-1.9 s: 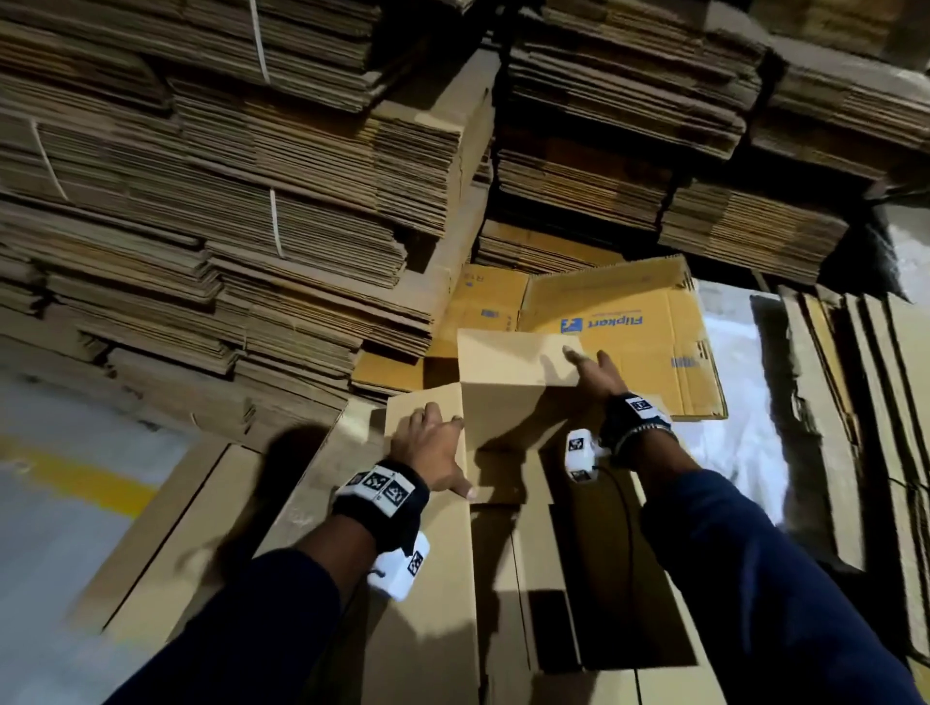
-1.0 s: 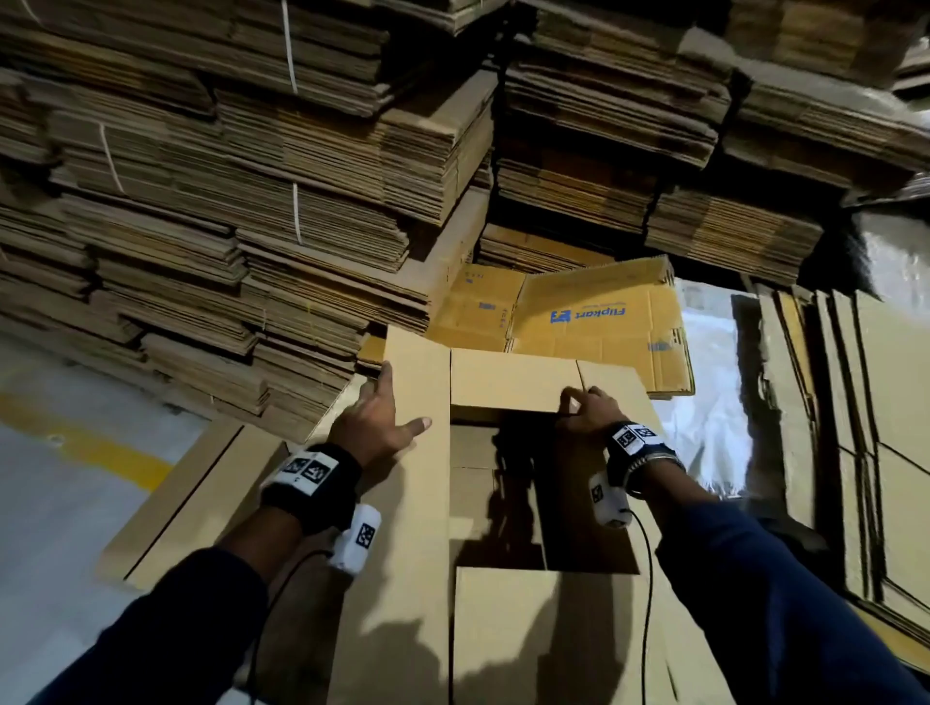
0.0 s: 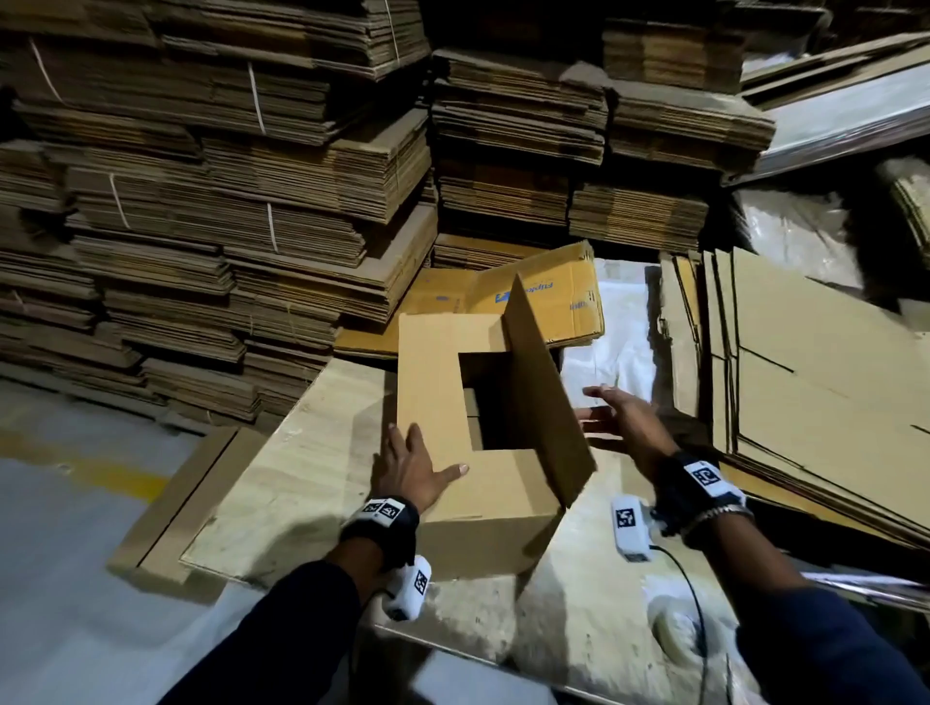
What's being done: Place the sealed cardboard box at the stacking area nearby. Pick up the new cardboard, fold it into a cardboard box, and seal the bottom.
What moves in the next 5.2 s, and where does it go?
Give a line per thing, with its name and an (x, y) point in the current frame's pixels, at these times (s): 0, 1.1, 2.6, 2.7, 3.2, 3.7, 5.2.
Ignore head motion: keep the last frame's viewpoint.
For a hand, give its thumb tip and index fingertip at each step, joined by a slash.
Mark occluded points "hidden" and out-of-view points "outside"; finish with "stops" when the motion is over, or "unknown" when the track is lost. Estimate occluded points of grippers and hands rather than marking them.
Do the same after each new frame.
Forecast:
brown cardboard box: (480, 429) (223, 366) (114, 503) (107, 498) (107, 490) stops
brown cardboard box: (831, 385) (831, 385) (831, 385) (831, 385) (831, 385) (831, 385) (848, 364)
left hand: (468, 468)/(410, 426) (136, 414)/(141, 387) (42, 546)/(54, 522) (34, 535)/(49, 513) (80, 445)/(100, 420) (235, 399)/(237, 348) (749, 431)/(733, 419)
right hand: (598, 391)/(583, 395) (179, 407)/(230, 403) (72, 553)/(81, 540) (78, 542)/(86, 535) (92, 437)/(124, 427) (271, 374)/(302, 362) (780, 463)/(795, 436)

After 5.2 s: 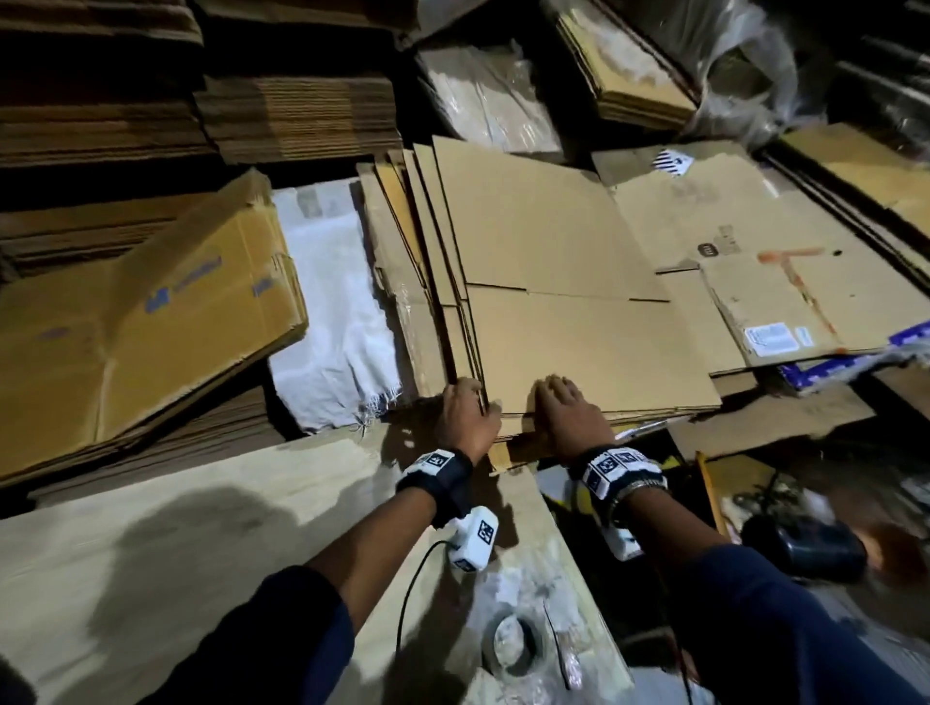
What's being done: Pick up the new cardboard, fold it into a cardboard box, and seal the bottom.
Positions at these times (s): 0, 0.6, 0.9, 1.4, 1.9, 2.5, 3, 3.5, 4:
brown cardboard box: (567, 283) (570, 279) (556, 318) (461, 455) outside outside outside outside outside
left hand: (500, 402)/(482, 389) (507, 341)/(496, 359) (421, 352)/(375, 351) (313, 438)/(315, 405) outside outside outside outside outside
right hand: (538, 423)/(543, 382) (524, 391)/(536, 341) (480, 416)/(495, 404) (367, 556)/(382, 496) outside outside outside outside outside

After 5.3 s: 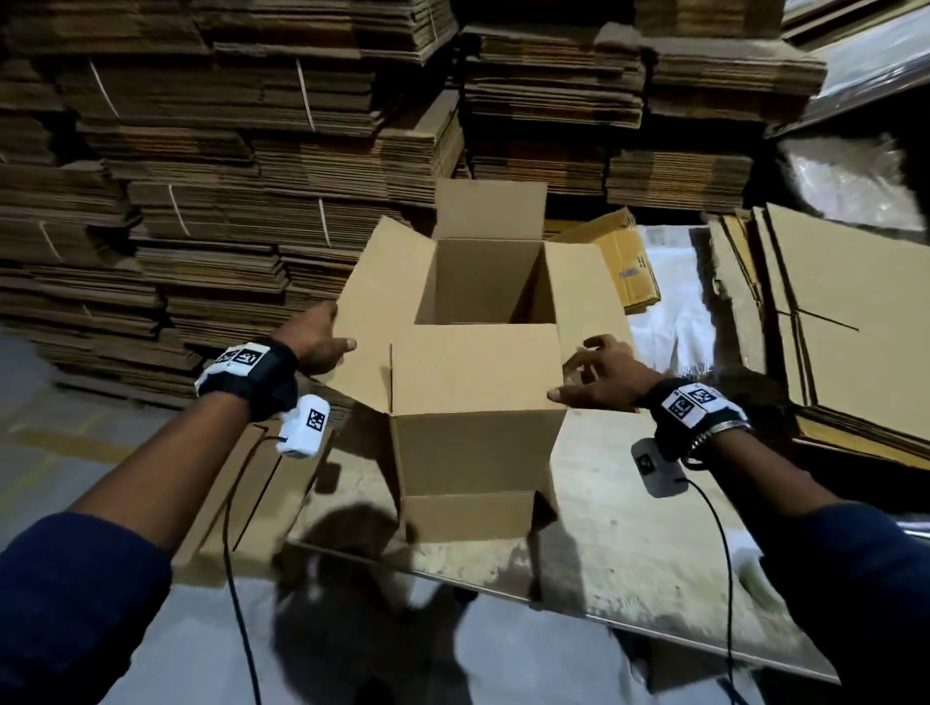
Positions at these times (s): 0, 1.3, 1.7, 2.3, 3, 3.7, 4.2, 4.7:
brown cardboard box: (480, 349) (455, 406) (469, 398) (504, 403) (526, 399) (528, 390) (544, 402) (510, 386)
left hand: (352, 340)/(341, 324) (392, 387)/(389, 366) (427, 395)/(410, 357) (439, 370)/(434, 335) (471, 353)/(469, 328) (465, 297)/(462, 272) (493, 415)/(507, 370) (495, 408)/(506, 372)
right hand: (553, 398)/(569, 385) (461, 423)/(493, 422) (467, 427)/(498, 436) (516, 322)/(538, 299) (550, 321)/(567, 312) (557, 328)/(570, 324) (635, 401)/(673, 437) (551, 360)/(560, 383)

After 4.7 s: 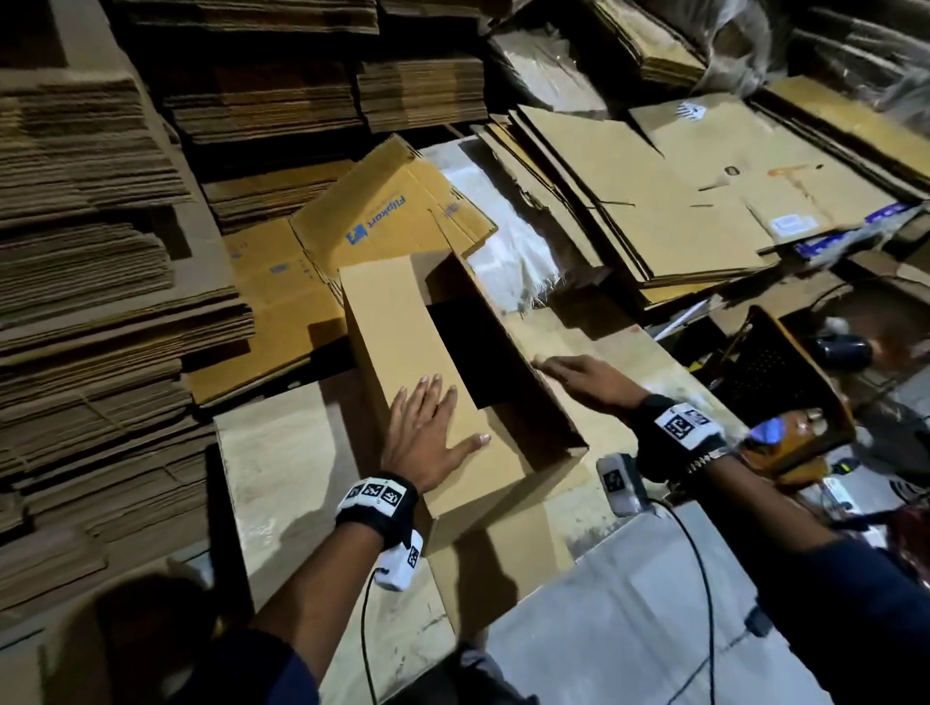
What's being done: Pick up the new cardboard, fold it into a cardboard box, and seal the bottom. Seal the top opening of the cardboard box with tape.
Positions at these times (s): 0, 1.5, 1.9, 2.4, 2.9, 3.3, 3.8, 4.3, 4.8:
roll of clear tape: hidden (704, 402) (683, 409) (666, 376) (615, 281) (510, 346) (474, 339) (456, 286) (447, 281)
left hand: (487, 435)/(454, 384) (699, 421)/(689, 410) (695, 436)/(688, 416) (663, 404)/(655, 383) (601, 290)/(580, 288) (517, 370)/(494, 338) (485, 346)/(477, 344) (462, 291)/(442, 301) (460, 292)/(433, 302)
right hand: (538, 356)/(534, 369) (711, 422)/(718, 412) (707, 433)/(701, 424) (676, 379)/(679, 383) (589, 266)/(583, 265) (487, 317)/(483, 317) (456, 327)/(457, 325) (417, 259)/(419, 261) (403, 260)/(404, 262)

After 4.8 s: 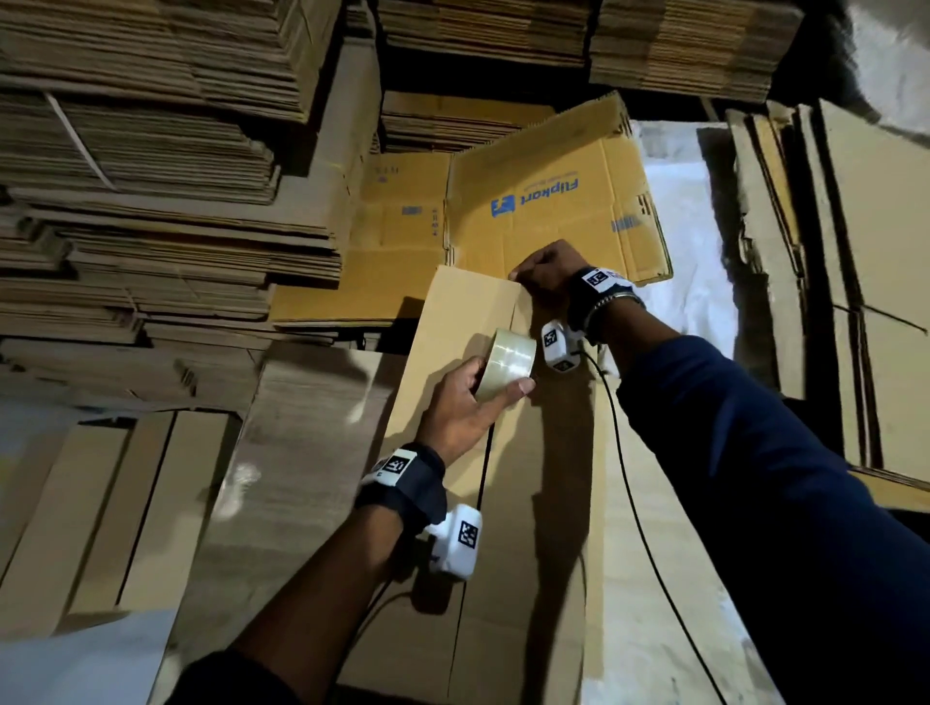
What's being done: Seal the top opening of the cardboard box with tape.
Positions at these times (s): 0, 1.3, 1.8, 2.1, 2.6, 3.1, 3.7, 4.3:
roll of clear tape: (507, 366) (498, 381) (498, 402) (502, 438) (489, 471) (492, 508) (485, 559) (481, 602)
left hand: (530, 378)/(505, 359) (516, 393)/(517, 398) (521, 406)/(517, 424) (526, 461)/(515, 466) (502, 501)/(510, 497) (500, 568)/(495, 562) (479, 637)/(490, 633) outside/(472, 691)
right hand: (513, 276)/(515, 278) (496, 348)/(507, 287) (500, 371)/(492, 320) (491, 381)/(490, 330) (484, 414)/(486, 354) (477, 441)/(479, 387) (463, 485)/(473, 417) (448, 527)/(459, 453)

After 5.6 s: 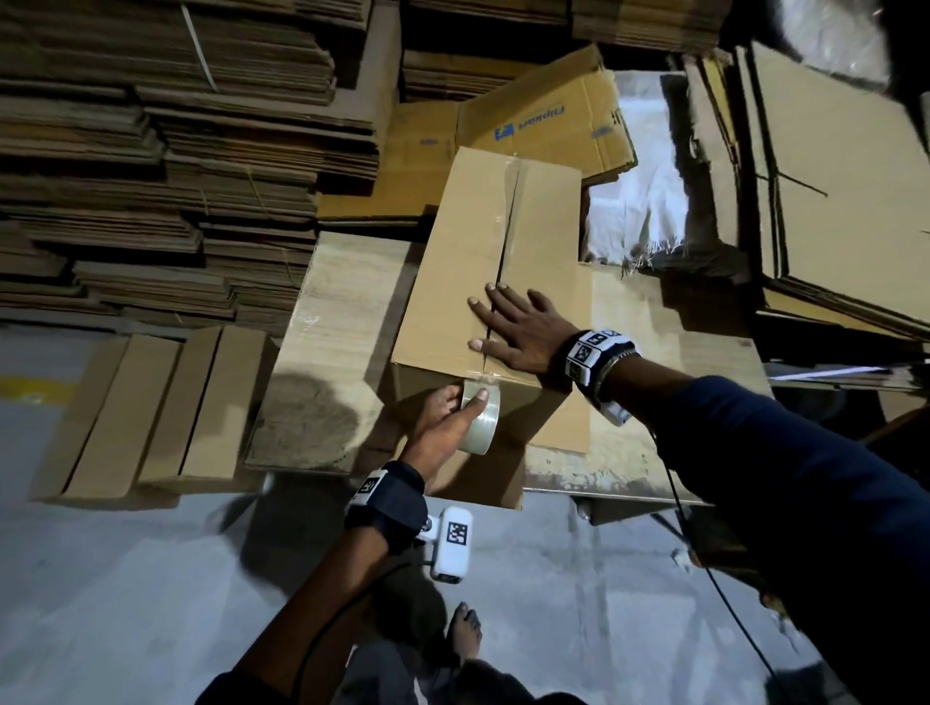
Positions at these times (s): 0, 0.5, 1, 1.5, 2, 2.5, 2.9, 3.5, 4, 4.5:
roll of clear tape: (478, 416) (479, 432) (477, 404) (467, 431) (467, 431) (467, 431) (467, 431) (471, 433) (470, 445) (470, 456)
small cutter blade: (759, 452) (759, 452) (759, 452) (759, 452) (737, 434) (714, 414) (599, 349) (502, 341) (504, 339) (494, 408)
left hand: (489, 399)/(481, 400) (486, 390)/(476, 408) (504, 381)/(500, 375) (678, 471)/(680, 458) (642, 492)/(645, 454) (655, 453)/(650, 413) (576, 411)/(596, 400) (476, 410)/(457, 401) (483, 405)/(482, 415) (478, 416)/(480, 421)
right hand: (477, 341)/(474, 296) (470, 376)/(474, 316) (510, 351)/(503, 318) (716, 463)/(723, 436) (754, 474)/(757, 471) (712, 430)/(710, 429) (609, 366)/(606, 367) (473, 386)/(518, 354) (475, 389)/(521, 353) (501, 414)/(507, 413)

